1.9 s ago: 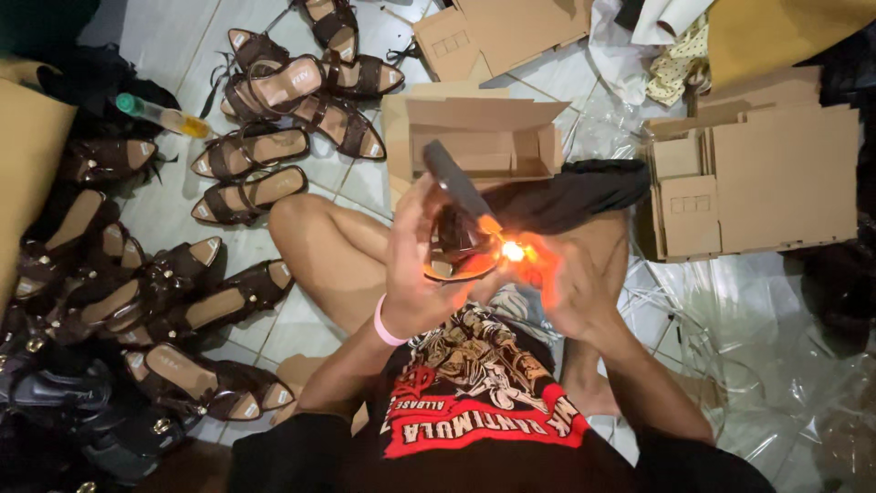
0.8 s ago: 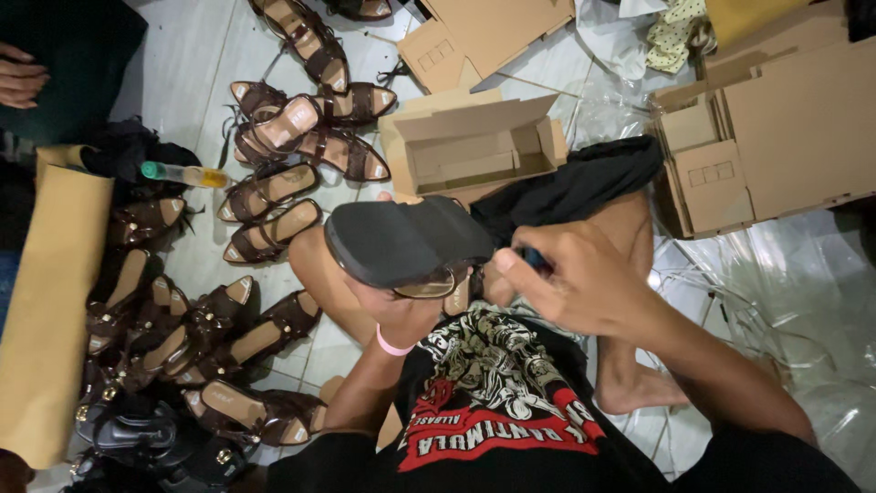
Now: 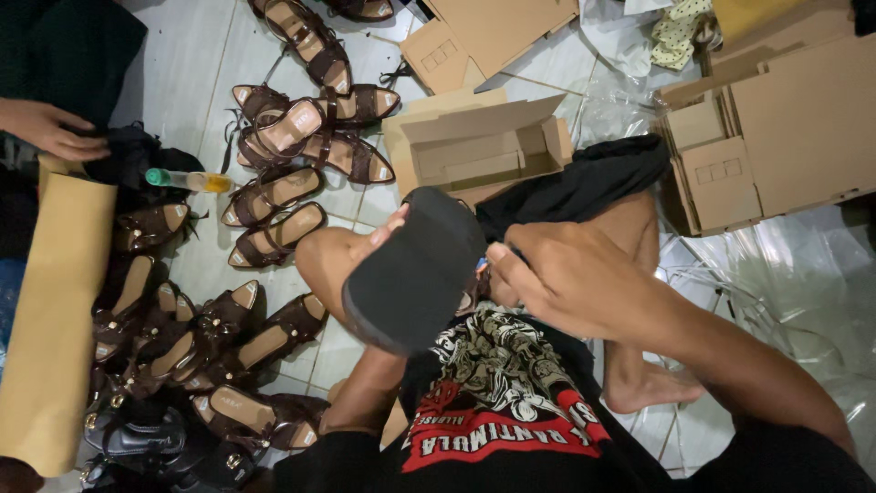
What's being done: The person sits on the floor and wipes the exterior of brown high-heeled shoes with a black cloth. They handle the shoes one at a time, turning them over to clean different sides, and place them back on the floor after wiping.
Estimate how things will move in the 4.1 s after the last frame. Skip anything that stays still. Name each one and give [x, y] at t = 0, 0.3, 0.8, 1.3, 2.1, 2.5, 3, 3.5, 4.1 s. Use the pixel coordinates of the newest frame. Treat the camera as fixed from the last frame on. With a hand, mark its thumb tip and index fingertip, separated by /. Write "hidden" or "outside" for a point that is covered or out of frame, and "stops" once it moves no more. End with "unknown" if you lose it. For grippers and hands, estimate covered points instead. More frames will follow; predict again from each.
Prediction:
brown sandal with black sole: [413, 271] [437, 240] [502, 309] [511, 336] [513, 369] [510, 380] [513, 370] [509, 376] [511, 363]
small blue lighter: [487, 264] [554, 246] [636, 222] stops
left hand: [465, 265]/[405, 221] [464, 271]/[414, 228] [505, 335]/[514, 306] [476, 335]/[461, 292] [510, 389]/[530, 388] [530, 424]/[533, 416] [511, 395]/[520, 394] [525, 408]/[523, 400] [513, 378]/[518, 376]
right hand: [498, 253]/[529, 268] [665, 147]/[668, 156] [569, 257]/[566, 206] [545, 349]/[508, 270] [563, 390]/[521, 324] [552, 414]/[508, 352] [566, 398]/[523, 335] [553, 407]/[507, 354] [566, 406]/[516, 321]

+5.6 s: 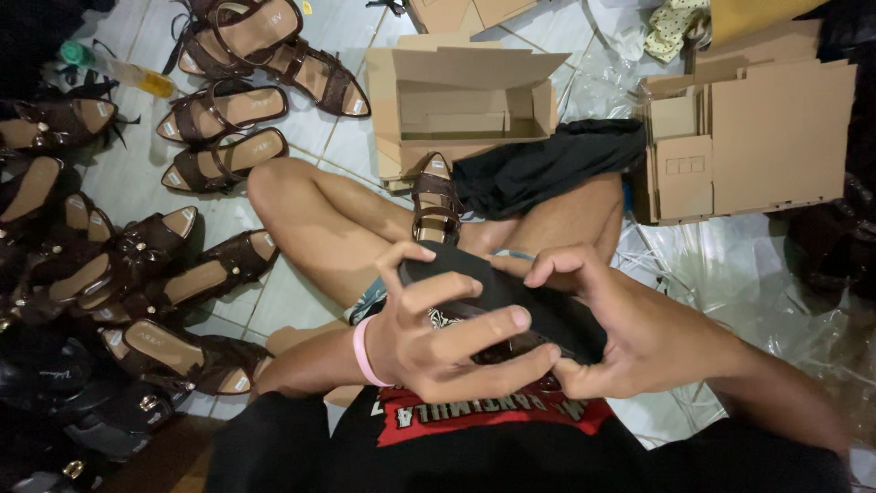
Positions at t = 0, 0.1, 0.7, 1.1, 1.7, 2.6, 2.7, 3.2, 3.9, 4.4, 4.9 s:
brown sandal with black sole: [501, 312] [501, 315] [488, 323] [502, 332] [479, 340] [475, 348] [475, 349] [478, 356] [476, 345] [470, 342] [475, 351]
left hand: [519, 342]/[547, 365] [521, 349]/[546, 370] [509, 358]/[536, 377] [497, 340]/[510, 363] [478, 367]/[496, 390] [473, 378]/[466, 398] [472, 379]/[468, 398] [488, 382]/[457, 404] [478, 381]/[482, 385] [459, 382]/[474, 383] [466, 378]/[470, 392]
right hand: [555, 367]/[539, 284] [551, 371]/[533, 282] [545, 382]/[525, 286] [550, 346]/[510, 295] [527, 367]/[480, 301] [520, 377]/[475, 307] [520, 378]/[473, 309] [524, 387]/[470, 322] [517, 368]/[460, 295] [517, 366]/[466, 294] [511, 376]/[453, 303]

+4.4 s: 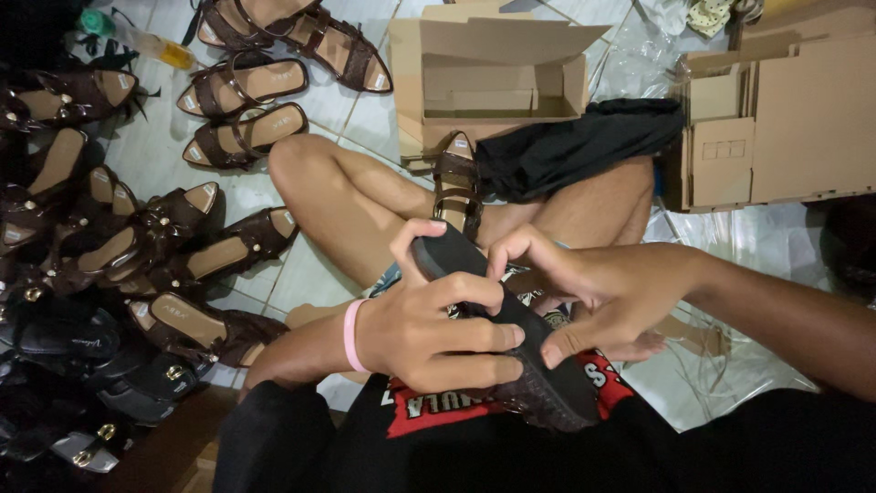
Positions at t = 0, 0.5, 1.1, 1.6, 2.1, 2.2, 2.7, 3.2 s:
brown sandal with black sole: [504, 329] [509, 338] [513, 339] [513, 340] [513, 351] [512, 351] [520, 282] [505, 265]
left hand: [491, 368]/[508, 371] [500, 365]/[506, 380] [506, 355]/[513, 347] [499, 350]/[507, 350] [507, 383]/[510, 384] [512, 370]/[519, 373] [491, 301]/[492, 301] [493, 297]/[501, 295]
right hand: [552, 354]/[500, 279] [545, 364]/[484, 288] [537, 347]/[482, 276] [530, 350]/[479, 281] [547, 361]/[478, 298] [546, 363]/[472, 297] [568, 308]/[504, 194] [565, 327]/[529, 212]

